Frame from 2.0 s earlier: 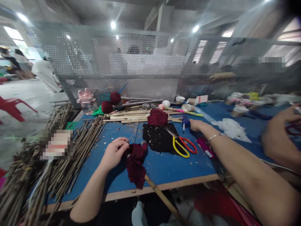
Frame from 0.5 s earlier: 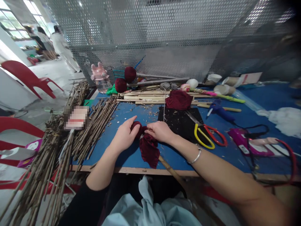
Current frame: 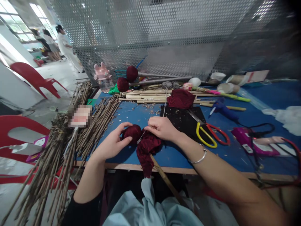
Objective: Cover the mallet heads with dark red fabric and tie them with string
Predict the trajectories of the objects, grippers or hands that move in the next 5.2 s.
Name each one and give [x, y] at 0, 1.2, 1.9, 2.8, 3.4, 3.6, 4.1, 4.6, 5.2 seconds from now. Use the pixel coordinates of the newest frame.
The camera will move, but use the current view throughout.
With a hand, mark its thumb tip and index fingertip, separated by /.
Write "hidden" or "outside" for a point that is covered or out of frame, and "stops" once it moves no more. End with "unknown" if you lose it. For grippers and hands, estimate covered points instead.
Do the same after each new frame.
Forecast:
wooden mallet with dark red fabric head: [148, 148] [156, 148] [159, 150] [154, 147] [157, 145] [152, 136] [136, 133] [150, 132] [130, 127]
scissors with red and yellow handles: [206, 129] [206, 129] [206, 129] [206, 129] [206, 129] [206, 129] [206, 129] [206, 129] [200, 123]
thin pale string: [164, 110] [171, 111] [171, 112] [169, 112] [169, 117] [169, 117] hidden hidden hidden
left hand: [131, 137]/[133, 126] [142, 134]/[141, 126] [140, 131]/[144, 122] [148, 129]/[148, 115] [150, 133]/[148, 137] [144, 126]/[144, 124] [145, 133]/[135, 125] [139, 138]/[142, 125] [134, 141]/[131, 128]
right hand: [144, 129]/[151, 132] [149, 129]/[160, 131] [150, 132]/[161, 130] [152, 128]/[155, 132] [174, 203]/[181, 209] [147, 181]/[149, 183] outside [166, 146]/[166, 129] [197, 128]/[202, 120]

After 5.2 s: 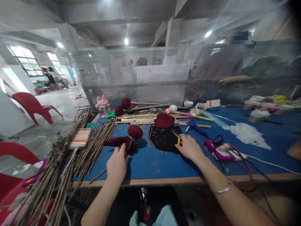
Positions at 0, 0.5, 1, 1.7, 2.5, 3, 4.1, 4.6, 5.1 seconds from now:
wooden mallet with dark red fabric head: [125, 143] [140, 156] [137, 147] [142, 150] [136, 139] [140, 144] [144, 138] [143, 141] [145, 142]
scissors with red and yellow handles: [179, 139] [182, 142] [188, 146] [184, 158] [175, 169] [178, 169] hidden hidden [178, 166]
left hand: [128, 155]/[126, 145] [135, 161]/[137, 148] [130, 150]/[135, 142] [134, 153]/[141, 146] [134, 126]/[138, 130] [142, 148]/[141, 138] [133, 130]/[133, 128] [138, 146]/[139, 146] [148, 154]/[144, 143]
right hand: [177, 142]/[180, 136] [181, 143]/[185, 140] [186, 147]/[189, 141] [176, 160]/[175, 148] [171, 176]/[164, 162] [190, 164]/[170, 166] unknown

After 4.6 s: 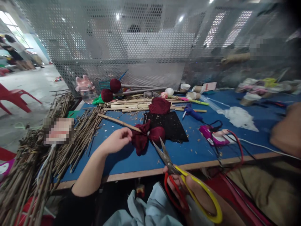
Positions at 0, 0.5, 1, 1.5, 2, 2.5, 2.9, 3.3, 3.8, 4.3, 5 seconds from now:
wooden mallet with dark red fabric head: [137, 131] [139, 132] [136, 128] [132, 127] [132, 127] [130, 132] [129, 133] [137, 131] [140, 130] [143, 130] [144, 128]
scissors with red and yellow handles: hidden [177, 159] [170, 152] [165, 145] [176, 145] [159, 154] [158, 160] [168, 170] [175, 160] [173, 161] [158, 155]
left hand: [132, 138]/[133, 137] [143, 145]/[137, 132] [137, 129]/[142, 125] [133, 128]/[132, 124] [137, 120]/[135, 119] [134, 122]/[135, 123] [138, 126]/[134, 124] [142, 125]/[141, 122] [140, 122]/[143, 126] [147, 144]/[144, 123] [139, 125]/[147, 125]

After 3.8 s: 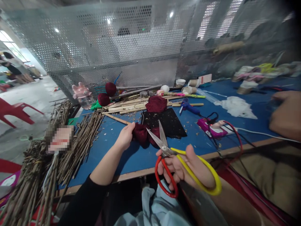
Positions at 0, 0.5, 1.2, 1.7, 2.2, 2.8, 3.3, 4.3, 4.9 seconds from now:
scissors with red and yellow handles: [171, 156] [169, 157] [156, 153] [152, 147] [150, 147] [150, 148] [149, 149] [148, 146] [154, 151]
left hand: [136, 122]/[140, 126] [145, 143]/[140, 123] [134, 126]/[143, 125] [143, 132]/[141, 138] [141, 133]/[142, 140] [140, 134]/[142, 138] [139, 134]/[140, 140] [141, 139]/[140, 146] [132, 138]/[134, 141]
right hand: [184, 143]/[158, 155] [182, 147]/[158, 155] [166, 138]/[147, 153] [157, 134]/[143, 146] [152, 136]/[142, 146] [149, 137]/[141, 147] [147, 139]/[142, 149] [148, 137]/[147, 155] [159, 139]/[146, 152]

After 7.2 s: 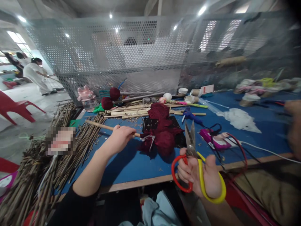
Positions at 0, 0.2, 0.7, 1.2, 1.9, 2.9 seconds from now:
scissors with red and yellow handles: [193, 157] [182, 156] [175, 157] [173, 158] [173, 163] [170, 170]
thin pale string: hidden hidden hidden [144, 120] [136, 124] [142, 123]
left hand: [134, 134]/[137, 135] [133, 137]/[134, 141] [132, 132]/[137, 128] [145, 129]/[144, 137] [135, 117]/[135, 117] [140, 121]/[137, 123]
right hand: [210, 153]/[182, 154] [193, 152]/[171, 155] [180, 151]/[166, 155] [177, 152]/[162, 154] [178, 156]/[163, 161] [175, 162]/[158, 169]

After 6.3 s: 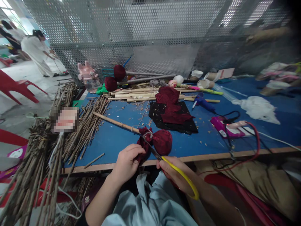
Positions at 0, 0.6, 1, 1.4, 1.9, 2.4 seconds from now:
wooden mallet with dark red fabric head: [140, 132] [142, 125] stops
scissors with red and yellow handles: [165, 162] [168, 161] [171, 161] [170, 149] [167, 148] [180, 143]
small dark red fabric scrap: hidden hidden hidden hidden [149, 151] [131, 140]
left hand: [136, 156]/[146, 154] [145, 141]/[141, 134] [145, 141]/[145, 145] [151, 149]/[149, 149] [151, 151]/[150, 153] [127, 140]/[129, 137]

